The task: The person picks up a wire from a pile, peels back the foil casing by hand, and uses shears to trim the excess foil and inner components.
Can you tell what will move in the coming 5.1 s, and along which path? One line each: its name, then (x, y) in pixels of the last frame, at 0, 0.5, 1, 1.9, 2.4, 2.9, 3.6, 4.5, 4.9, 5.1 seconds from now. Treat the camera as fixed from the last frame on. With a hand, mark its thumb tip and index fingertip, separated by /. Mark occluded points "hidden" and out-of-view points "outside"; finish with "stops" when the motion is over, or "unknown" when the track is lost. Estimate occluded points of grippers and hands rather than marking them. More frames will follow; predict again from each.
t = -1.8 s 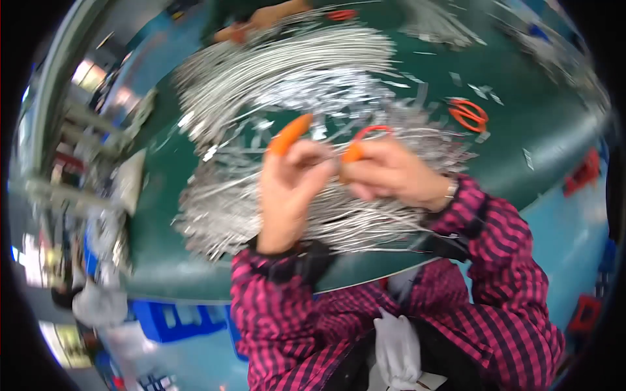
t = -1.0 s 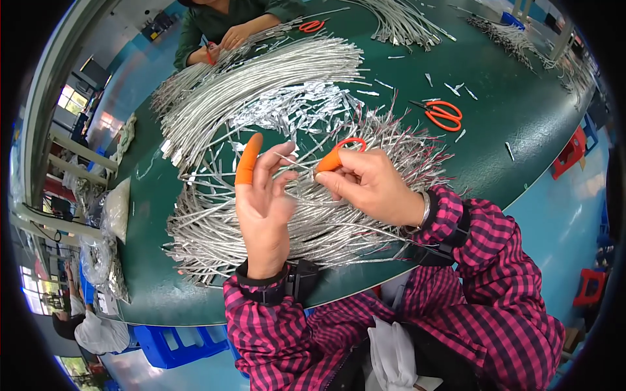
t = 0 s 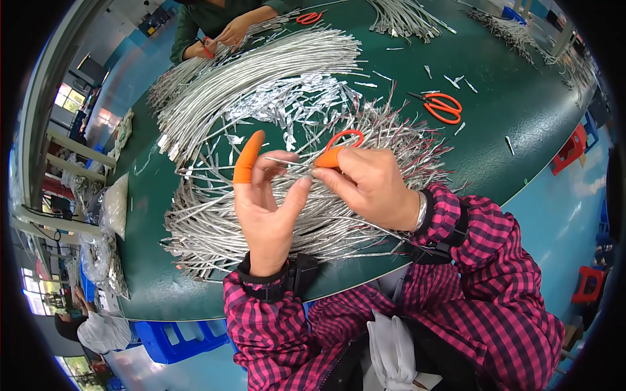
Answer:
silver foil-shielded wire: (303, 166) (309, 168) (292, 176) (280, 159) (276, 159) (285, 165) (292, 167) (280, 167) (286, 167) (286, 167)
orange-handled shears: (344, 142) (344, 142) (344, 142) (351, 109) (336, 135) (334, 147) (338, 152) stops
left hand: (307, 180)/(262, 136) (299, 177)/(272, 143) (302, 180)/(300, 156) (260, 169)/(269, 153) (272, 169)/(273, 156) (282, 173)/(282, 161) (287, 175)/(289, 161) (278, 172)/(278, 160) stops
right hand: (321, 175)/(326, 167) (321, 170)/(326, 160) (314, 173)/(310, 160) (351, 127)/(345, 103) (354, 153)/(352, 135) (355, 163)/(361, 154) (354, 164)/(355, 145) (351, 166)/(348, 142) stops

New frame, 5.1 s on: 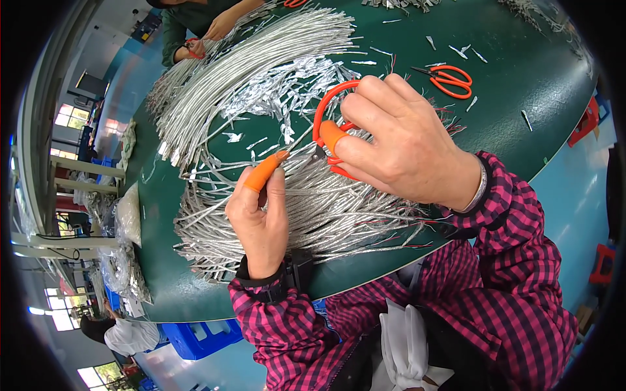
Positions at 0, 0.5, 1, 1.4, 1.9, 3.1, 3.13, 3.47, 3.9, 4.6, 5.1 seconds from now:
silver foil-shielded wire: (282, 165) (280, 165) (275, 165) (277, 163) (272, 166) (272, 172) (271, 173) (272, 172) (278, 169) (278, 159) (283, 164)
orange-handled shears: (330, 147) (329, 149) (330, 150) (328, 149) (327, 160) (321, 160) (320, 160) (324, 159) (325, 156) (329, 148) (337, 156)
left hand: (278, 174)/(276, 157) (277, 174)/(275, 162) (274, 174)/(272, 158) (273, 171)/(269, 154) (268, 174)/(265, 157) (260, 180)/(273, 164) (260, 180)/(273, 165) (262, 179)/(278, 165) (269, 175)/(289, 160) (276, 169)/(272, 154) (280, 175)/(275, 152)
right hand: (349, 160)/(342, 136) (351, 161)/(344, 140) (345, 163)/(342, 138) (342, 156)/(340, 136) (336, 179)/(338, 154) (343, 174)/(347, 153) (344, 174)/(347, 153) (339, 173)/(333, 140) (340, 168)/(330, 136) (333, 158)/(321, 137) (335, 158)/(320, 147)

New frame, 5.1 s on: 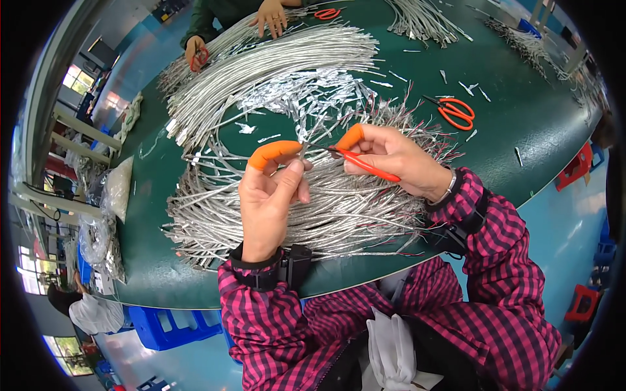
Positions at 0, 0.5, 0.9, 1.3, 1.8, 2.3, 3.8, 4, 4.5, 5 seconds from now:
silver foil-shielded wire: (301, 156) (301, 157) (295, 156) (298, 160) (309, 162) (310, 168) (296, 165) (304, 156) (305, 157) (304, 175)
orange-handled shears: (352, 158) (347, 158) (345, 158) (347, 162) (345, 160) (349, 161) (367, 140) stops
left hand: (297, 166)/(295, 144) (295, 166)/(293, 145) (289, 164)/(288, 143) (293, 169)/(294, 149) (306, 172)/(300, 158) (312, 172)/(307, 162) (291, 168)/(286, 150) (304, 168)/(285, 133) (312, 169)/(289, 134) (299, 181)/(288, 156)
right hand: (351, 159)/(336, 149) (346, 162)/(334, 153) (341, 166)/(332, 157) (342, 167)/(333, 158) (342, 165)/(332, 159) (344, 165)/(335, 159) (353, 166)/(354, 147) (344, 173)/(338, 158) (313, 161)/(305, 154) (310, 178)/(305, 180)

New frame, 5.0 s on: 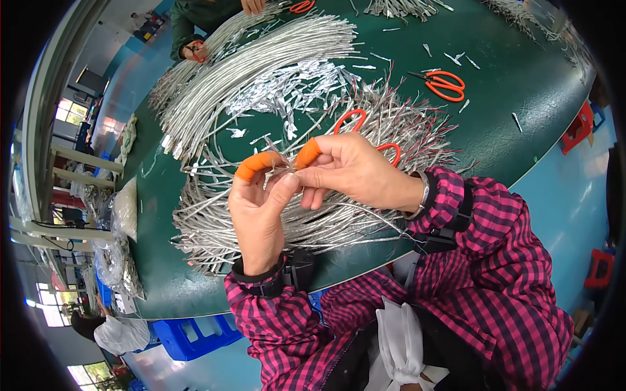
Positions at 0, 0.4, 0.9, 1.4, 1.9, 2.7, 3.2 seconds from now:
silver foil-shielded wire: (292, 171) (292, 169) (307, 181) (295, 174) (295, 167) (307, 157) (316, 148)
left hand: (288, 178)/(274, 155) (283, 174)/(279, 160) (287, 173)/(290, 156) (275, 174)/(278, 160) (275, 167)/(279, 160) (298, 169)/(295, 164) (266, 169)/(243, 148)
right hand: (298, 174)/(295, 176) (299, 175)/(300, 176) (302, 160)/(306, 182) (306, 169)/(303, 180) (309, 166)/(301, 166) (315, 158)/(314, 154) (322, 147)/(320, 143)

